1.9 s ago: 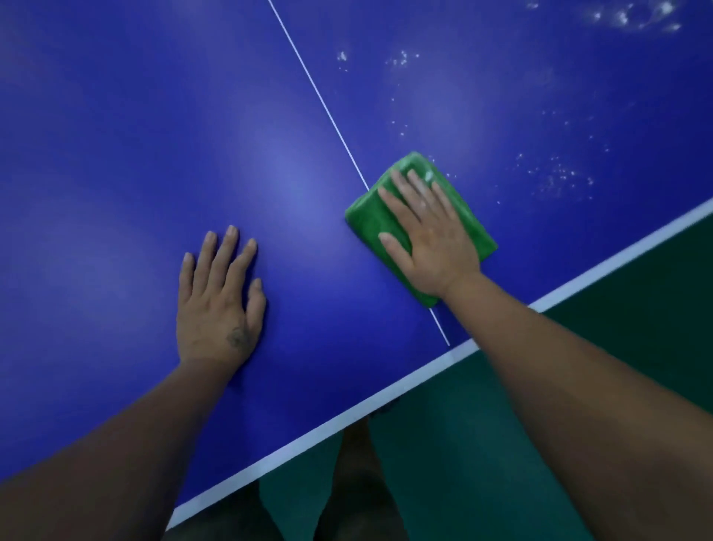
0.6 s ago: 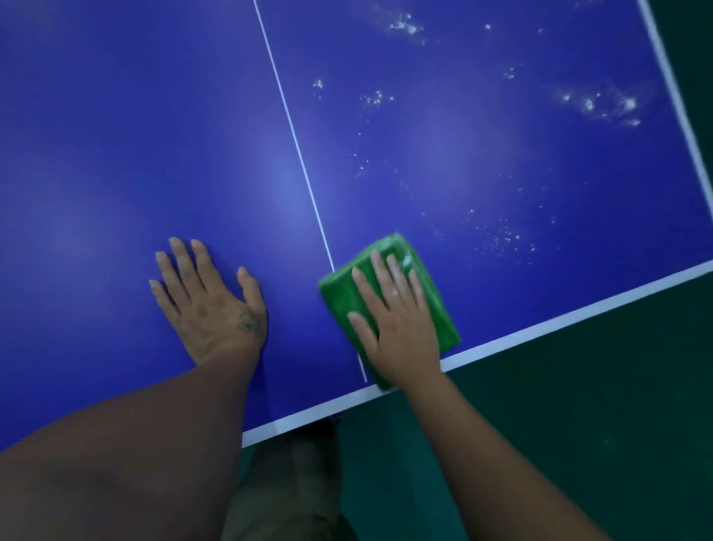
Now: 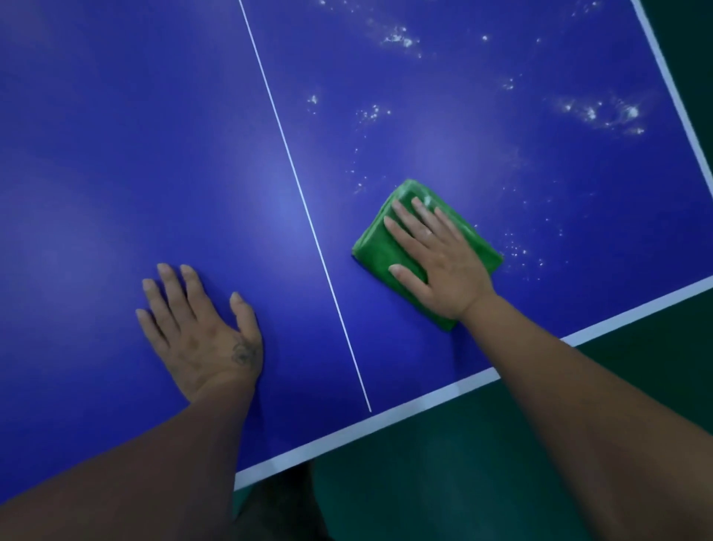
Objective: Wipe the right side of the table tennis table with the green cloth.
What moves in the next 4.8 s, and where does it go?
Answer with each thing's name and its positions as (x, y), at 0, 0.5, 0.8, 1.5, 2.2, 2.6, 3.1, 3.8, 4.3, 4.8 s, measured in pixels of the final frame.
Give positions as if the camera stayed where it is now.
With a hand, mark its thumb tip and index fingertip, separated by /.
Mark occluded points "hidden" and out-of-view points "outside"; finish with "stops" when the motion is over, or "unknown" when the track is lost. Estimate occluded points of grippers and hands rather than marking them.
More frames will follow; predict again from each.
folded green cloth: (427, 254) (428, 346) (453, 256) (462, 279) (500, 204) (526, 298) (528, 218) (579, 259) (570, 176) (600, 244)
left hand: (230, 298)/(173, 272) (283, 284)/(235, 272) (321, 280)/(268, 262) (323, 280)/(271, 262) (325, 278)/(270, 261) (383, 281)/(333, 280) (401, 283)/(352, 281) (405, 280)/(354, 279) stops
right hand: (394, 258)/(394, 211) (398, 342)/(395, 303) (424, 259)/(418, 220) (434, 285)/(430, 246) (477, 220)/(459, 186) (497, 306)/(488, 267) (506, 234)/(487, 202) (556, 275)/(536, 245) (547, 188)/(532, 156) (576, 254)/(563, 218)

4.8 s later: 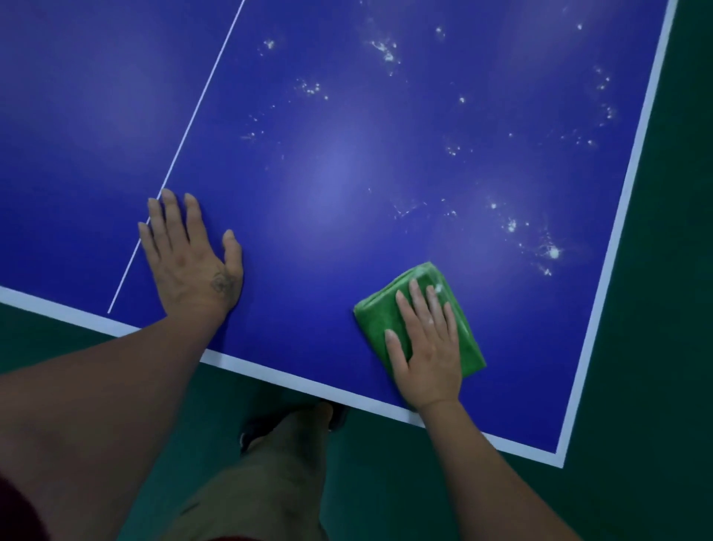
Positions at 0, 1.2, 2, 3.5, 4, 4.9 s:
folded green cloth: (419, 332) (515, 312) (539, 248) (534, 345) (557, 262) (559, 258)
left hand: (223, 231)/(177, 196) (225, 231)/(180, 197) (396, 309)/(361, 295) (385, 305)/(354, 282) (423, 292)/(375, 293) (420, 292)/(373, 293)
right hand: (394, 325)/(407, 288) (487, 316)/(486, 277) (514, 256)/(507, 221) (505, 353)/(496, 320) (533, 277)/(517, 250) (539, 274)/(520, 246)

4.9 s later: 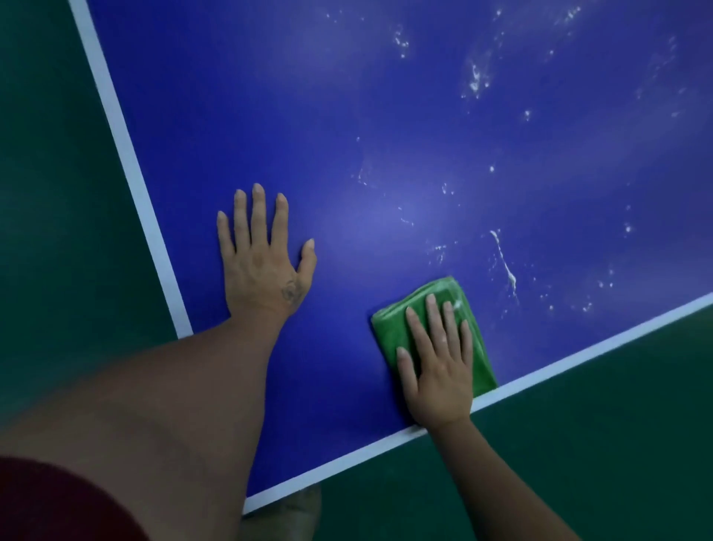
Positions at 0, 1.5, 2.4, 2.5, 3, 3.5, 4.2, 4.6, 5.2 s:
folded green cloth: (432, 348) (380, 162) (330, 93) (311, 70) (413, 13) (396, 7) (377, 83) (305, 99) (421, 46)
left hand: (304, 239)/(270, 195) (293, 236)/(267, 196) (269, 150)/(220, 137) (269, 150)/(220, 137) (265, 155)/(217, 138) (266, 156)/(219, 140) (266, 154)/(220, 135) (250, 156)/(218, 140) (259, 158)/(223, 142)
right hand: (405, 345)/(415, 306) (351, 181)/(337, 140) (294, 93)/(294, 49) (277, 69)/(275, 27) outside outside (344, 79)/(347, 39) (267, 101)/(262, 62) (394, 22)/outside

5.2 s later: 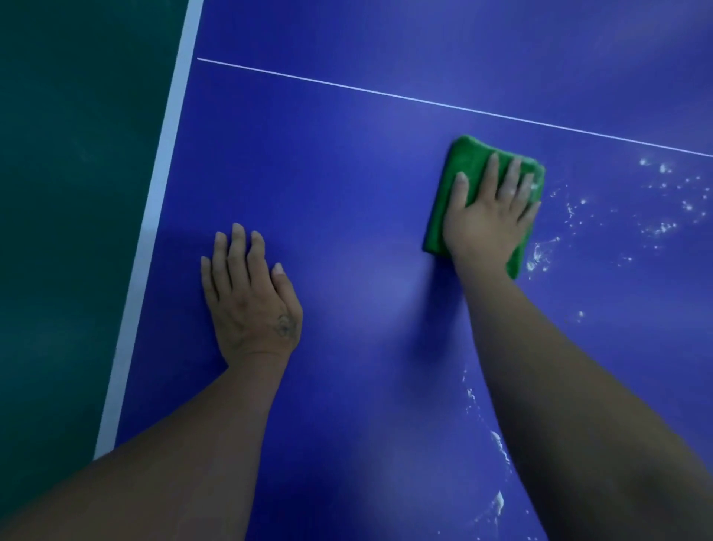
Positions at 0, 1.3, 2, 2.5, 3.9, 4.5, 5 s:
folded green cloth: (483, 206) (488, 382) (448, 496) (481, 451) (571, 493) (601, 495) (555, 513)
left hand: (270, 264)/(244, 235) (327, 449)/(307, 401) (333, 465)/(312, 418) (341, 463)/(315, 420) (344, 462)/(318, 420) (341, 459)/(313, 418) (372, 426)/(312, 417)
right hand: (463, 178)/(500, 159) (459, 360)/(494, 324) (413, 487)/(438, 435) (447, 448)/(478, 399) (532, 496)/(535, 445) (565, 500)/(557, 453) (516, 526)/(509, 474)

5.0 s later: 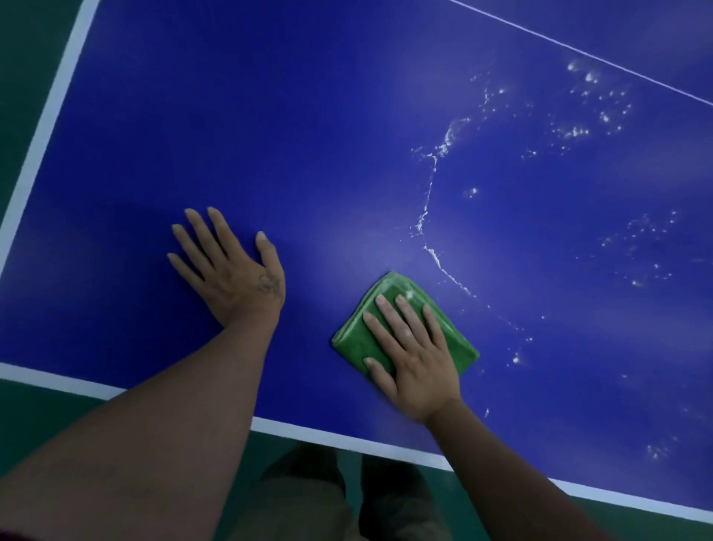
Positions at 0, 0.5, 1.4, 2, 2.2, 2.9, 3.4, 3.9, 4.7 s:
folded green cloth: (404, 344) (404, 203) (379, 175) (400, 146) (431, 119) (419, 94) (530, 90) (520, 62) (526, 109)
left hand: (254, 236)/(201, 216) (262, 237)/(208, 214) (312, 210)/(272, 187) stops
right hand: (371, 353)/(373, 308) (372, 195)/(387, 157) (352, 166)/(373, 127) (373, 131)/(393, 95) (406, 101)/(427, 66) (389, 85)/(406, 44) (514, 69)/(551, 53) (504, 39)/(539, 21) (512, 90)/(547, 71)

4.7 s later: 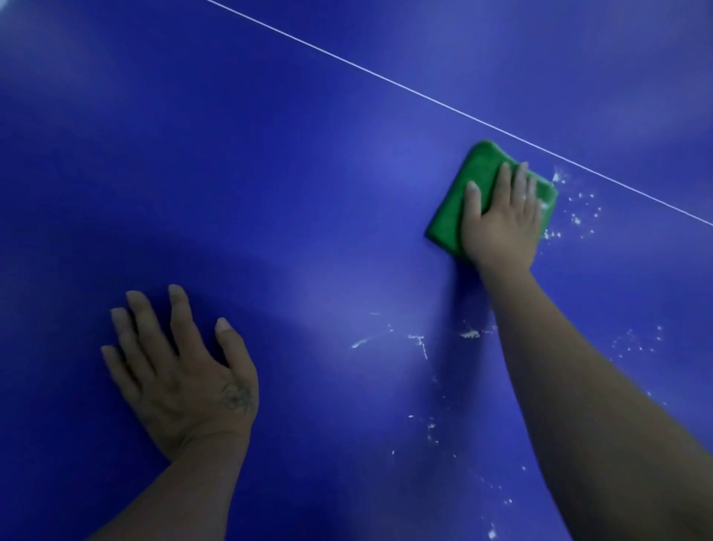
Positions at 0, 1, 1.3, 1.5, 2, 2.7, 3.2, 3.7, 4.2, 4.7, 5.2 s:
folded green cloth: (491, 205) (378, 306) (421, 384) (455, 373) (451, 437) (475, 509) outside (542, 509) (501, 500) (476, 463) (480, 273)
left hand: (219, 325)/(161, 292) (214, 330)/(160, 298) (212, 330)/(160, 298) (215, 331)/(161, 298) (250, 425)/(202, 379) outside/(295, 492) outside/(297, 491) outside/(293, 489) outside/(288, 485) (354, 389)/(327, 344) (391, 281)/(364, 239)
right hand: (475, 186)/(513, 168) (347, 288)/(391, 247) (388, 369)/(422, 321) (429, 356)/(473, 318) (414, 426)/(445, 372) (436, 510)/(458, 446) outside (503, 509)/(519, 451) (456, 504)/(469, 440) (433, 457)/(457, 399) (450, 253)/(486, 220)

